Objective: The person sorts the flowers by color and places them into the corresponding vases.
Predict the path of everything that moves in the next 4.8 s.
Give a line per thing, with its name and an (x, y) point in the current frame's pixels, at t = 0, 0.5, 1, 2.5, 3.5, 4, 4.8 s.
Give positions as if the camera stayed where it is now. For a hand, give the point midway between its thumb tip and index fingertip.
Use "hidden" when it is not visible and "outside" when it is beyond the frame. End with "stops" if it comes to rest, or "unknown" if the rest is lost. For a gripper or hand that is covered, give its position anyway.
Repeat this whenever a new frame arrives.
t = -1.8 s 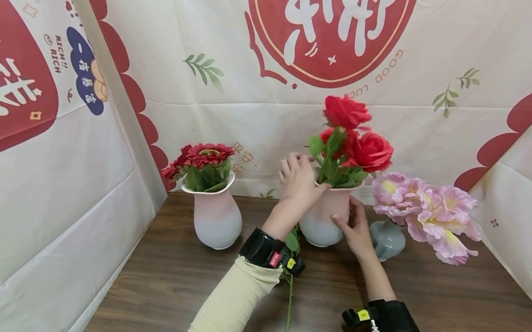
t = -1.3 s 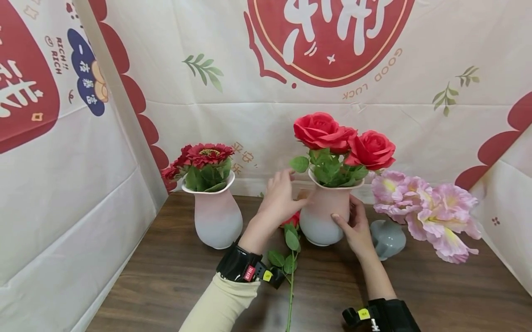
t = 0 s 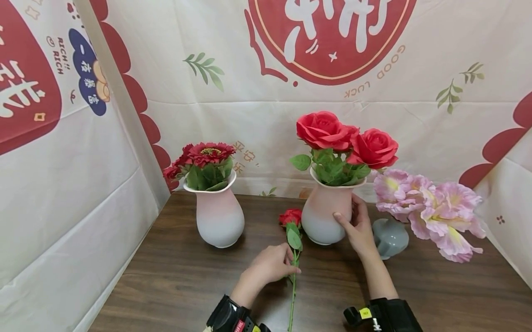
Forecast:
red rose with leafy stem: (294, 238) (294, 239) (294, 239) (279, 193) (271, 102) (321, 91) (357, 90)
left hand: (304, 265) (307, 277) (304, 274) (280, 240) (300, 168) (326, 150) (345, 153)

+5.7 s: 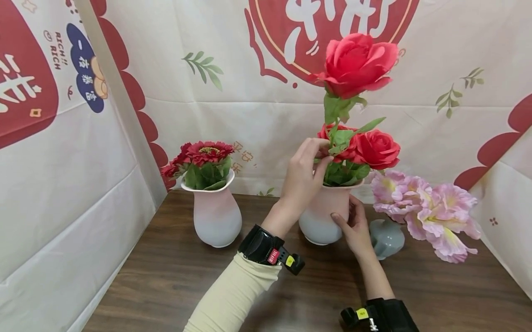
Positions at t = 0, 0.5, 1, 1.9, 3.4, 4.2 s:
red rose with leafy stem: (351, 83) (357, 105) (366, 123) (318, 156) (314, 147) (333, 153)
left hand: (342, 151) (340, 164) (340, 171) (327, 169) (329, 162) (336, 175)

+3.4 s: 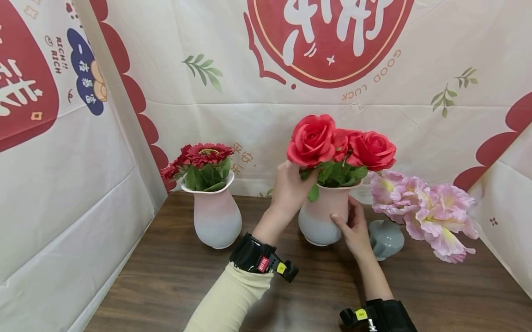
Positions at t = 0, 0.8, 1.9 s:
red rose with leafy stem: (313, 148) (331, 153) (333, 159)
left hand: (327, 162) (334, 175) unknown

